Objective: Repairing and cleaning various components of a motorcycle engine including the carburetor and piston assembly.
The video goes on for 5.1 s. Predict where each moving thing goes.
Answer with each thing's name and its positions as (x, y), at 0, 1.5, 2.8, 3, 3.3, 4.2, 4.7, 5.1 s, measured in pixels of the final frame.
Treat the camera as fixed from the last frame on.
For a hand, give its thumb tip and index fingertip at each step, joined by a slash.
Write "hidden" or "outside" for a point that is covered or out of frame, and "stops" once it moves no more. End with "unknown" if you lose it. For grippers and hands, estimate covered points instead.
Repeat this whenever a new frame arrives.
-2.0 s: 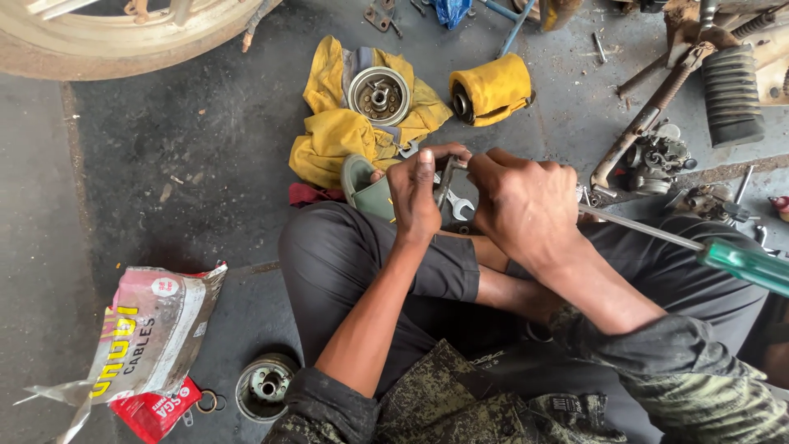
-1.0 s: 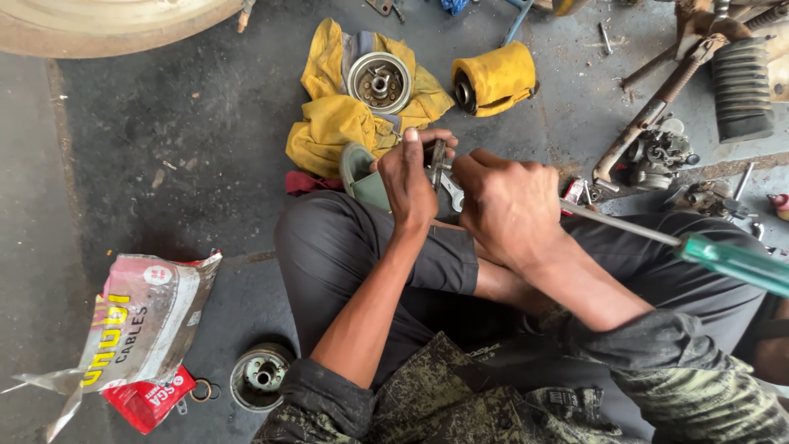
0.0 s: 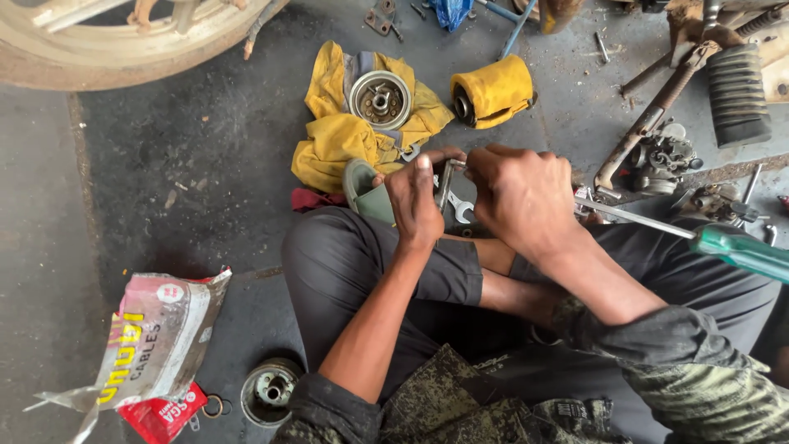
long screwdriver with green handle: (651, 223) (675, 222) (679, 213) (656, 226) (669, 223) (656, 247) (660, 243) (652, 243)
round metal clutch disc: (444, 186) (453, 190) (458, 197) (455, 191) (459, 193) (461, 201) stops
left hand: (419, 155)/(454, 153) (438, 166)/(453, 130) (441, 173)/(450, 162) (438, 167)/(459, 156) (437, 157)/(472, 161) (434, 144)/(480, 179) stops
right hand: (481, 187)/(476, 180) (488, 180)/(485, 172) (507, 196)/(494, 181) (502, 216)/(479, 194) (498, 214)/(487, 198) (496, 230)/(487, 217) (495, 227)/(486, 215) (493, 229)/(480, 213)

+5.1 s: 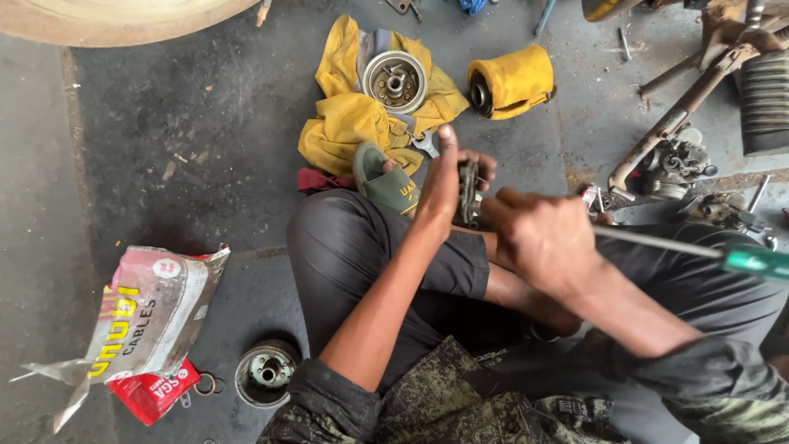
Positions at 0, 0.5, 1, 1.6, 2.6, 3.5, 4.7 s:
long screwdriver with green handle: (676, 245) (695, 222) (688, 233) (682, 239) (678, 223) (671, 237) (593, 280)
left hand: (446, 129)/(493, 169) (482, 164)/(483, 134) (457, 132)/(471, 157) (453, 137)/(472, 163) (453, 140)/(482, 150) (435, 130)/(465, 156) (401, 160)/(522, 130)
right hand: (508, 222)/(496, 205) (514, 196)/(511, 180) (510, 206)/(500, 188) (507, 218)/(500, 194) (500, 201)/(493, 168) (495, 218)/(486, 194) (489, 223)/(488, 211)

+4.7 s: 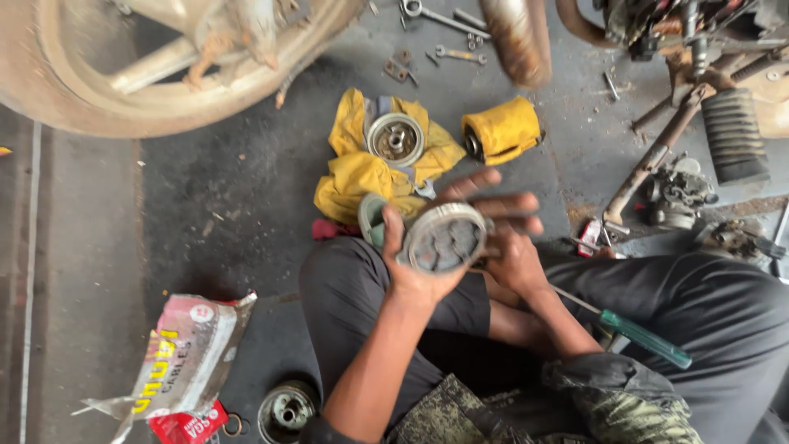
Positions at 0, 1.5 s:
round metal clutch disc: (444, 239) (346, 175)
left hand: (383, 207)/(489, 175) (322, 141)/(334, 153)
right hand: (490, 256)/(488, 245) (380, 180)/(377, 162)

